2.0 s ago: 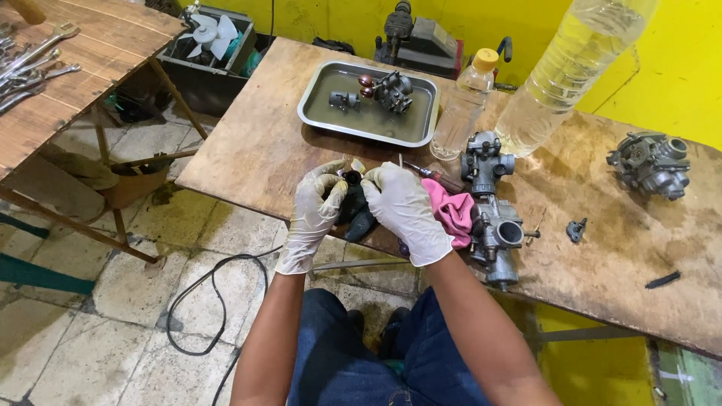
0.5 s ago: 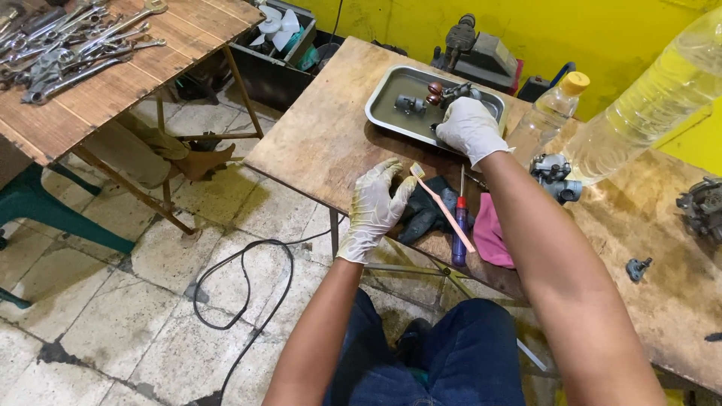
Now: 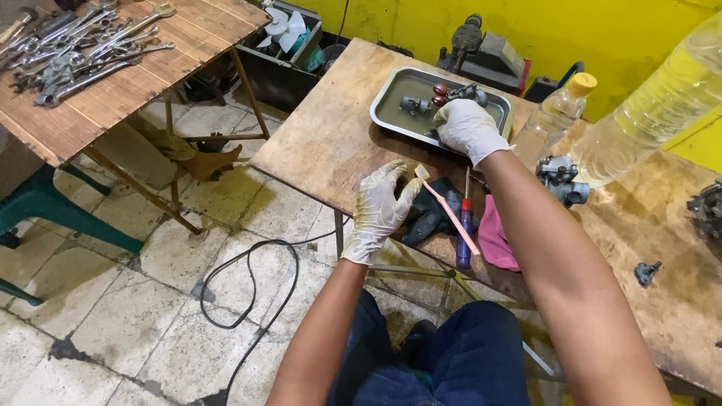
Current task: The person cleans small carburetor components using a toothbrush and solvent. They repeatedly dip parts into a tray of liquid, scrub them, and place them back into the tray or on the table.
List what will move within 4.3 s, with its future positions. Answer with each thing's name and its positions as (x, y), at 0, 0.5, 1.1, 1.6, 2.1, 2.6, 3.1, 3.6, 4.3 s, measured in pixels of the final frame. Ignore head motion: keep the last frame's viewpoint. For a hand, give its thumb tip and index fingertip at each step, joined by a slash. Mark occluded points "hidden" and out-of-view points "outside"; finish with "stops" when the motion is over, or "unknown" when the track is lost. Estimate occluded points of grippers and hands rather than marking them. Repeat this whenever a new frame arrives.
left hand: (422, 181)/(407, 169) (413, 177)/(404, 164) (416, 179)/(406, 166) (406, 168)/(400, 159) (409, 133)/(406, 122) (434, 130)/(425, 118) (442, 139)/(433, 137) (444, 134)/(430, 139) (445, 142)/(447, 133)
right hand: (439, 124)/(432, 122) (436, 143)/(438, 141) (485, 233)/(485, 217) (490, 233)/(500, 230) (599, 382)/(579, 354) (467, 375)/(460, 373) (463, 365)/(457, 361) (461, 367)/(458, 364) (459, 261)/(463, 238)

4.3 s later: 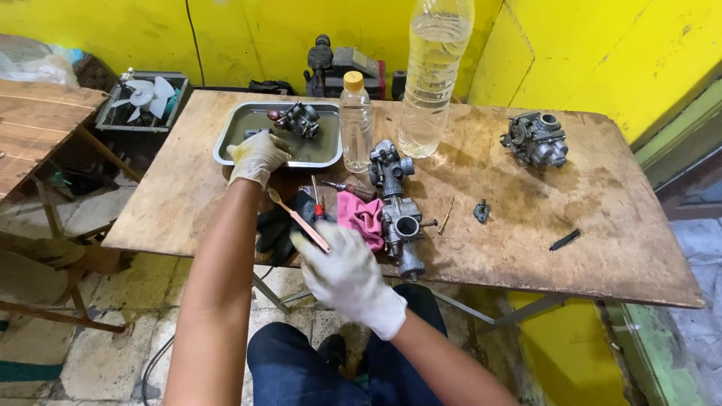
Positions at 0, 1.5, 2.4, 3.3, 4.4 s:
left hand: (289, 158)/(291, 150) (294, 157)/(291, 146) (298, 153)/(289, 140) (398, 160)/(395, 139) (458, 206)/(460, 180)
right hand: (306, 262)/(295, 241) (305, 251)/(292, 223) (304, 251)/(293, 224) (299, 261)/(291, 231) (305, 254)/(312, 231)

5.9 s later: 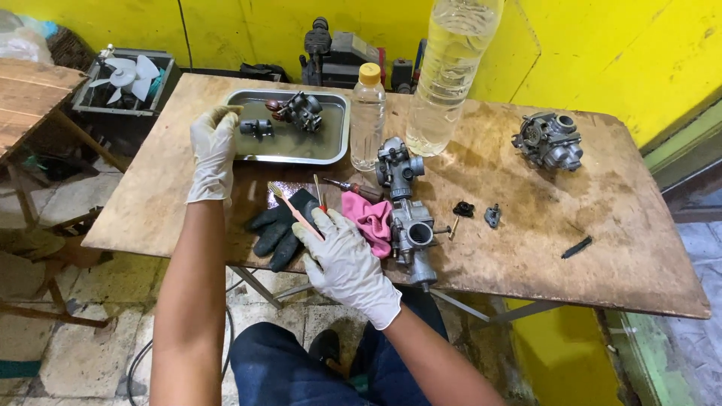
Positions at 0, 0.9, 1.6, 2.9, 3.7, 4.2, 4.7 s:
pink toothbrush: (299, 215) (299, 215) (299, 215) (299, 215) (303, 214) (303, 210) (314, 199)
small round brass fitting: hidden hidden hidden (293, 150) (294, 149) (277, 141) (277, 199)
left hand: (236, 116)/(244, 108) (310, 150)/(312, 135) (309, 155)/(312, 147) (297, 150)/(296, 135) (294, 152)/(298, 135) (273, 139)/(273, 120) (280, 202)/(281, 179)
right hand: (307, 258)/(294, 228) (305, 257)/(293, 227) (305, 256)/(295, 226) (307, 257)/(294, 226) (319, 250)/(296, 223) (320, 249)/(298, 221) (332, 224)/(318, 208)

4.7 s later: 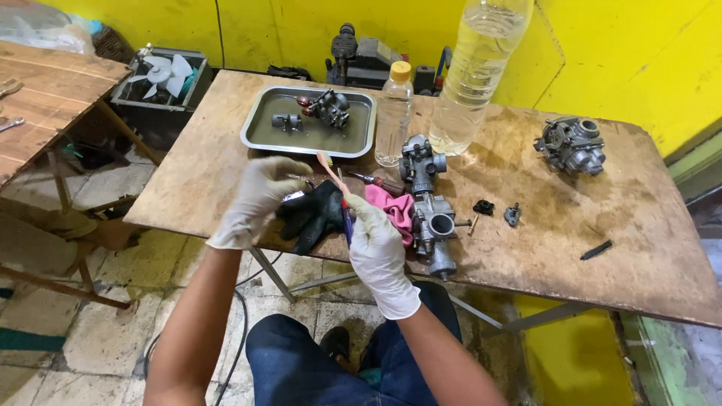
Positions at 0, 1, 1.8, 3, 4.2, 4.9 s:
pink toothbrush: (342, 186) (356, 225) (335, 227) (334, 233) (339, 230) (349, 225)
small round brass fitting: (307, 185) (322, 207) (314, 209) (312, 212) (313, 211) (313, 205)
left hand: (309, 188)/(311, 167) (319, 217)/(322, 202) (316, 218)/(317, 203) (314, 218)/(316, 205) (315, 218)/(317, 206) (312, 207)/(318, 202)
right hand: (357, 211)/(345, 194) (372, 255)/(369, 236) (355, 261)/(344, 240) (357, 264)/(344, 246) (360, 260)/(349, 242) (375, 261)/(363, 241)

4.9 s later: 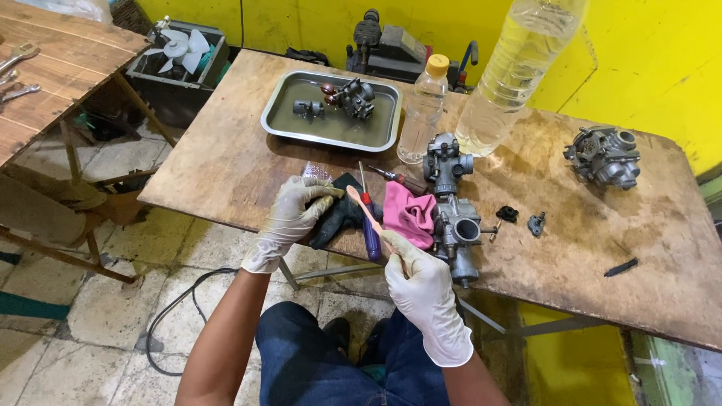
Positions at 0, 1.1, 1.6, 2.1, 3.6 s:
pink toothbrush: (373, 221) (362, 223) (350, 231) (365, 224) (344, 204)
left hand: (334, 199)/(340, 194) (330, 202)/(334, 184) (326, 206)/(337, 190) (325, 206)/(339, 191) (328, 195)/(323, 182)
right hand: (397, 261)/(386, 239) (380, 262)/(369, 237) (367, 265)/(359, 235) (387, 264)/(377, 238) (347, 239)/(348, 218)

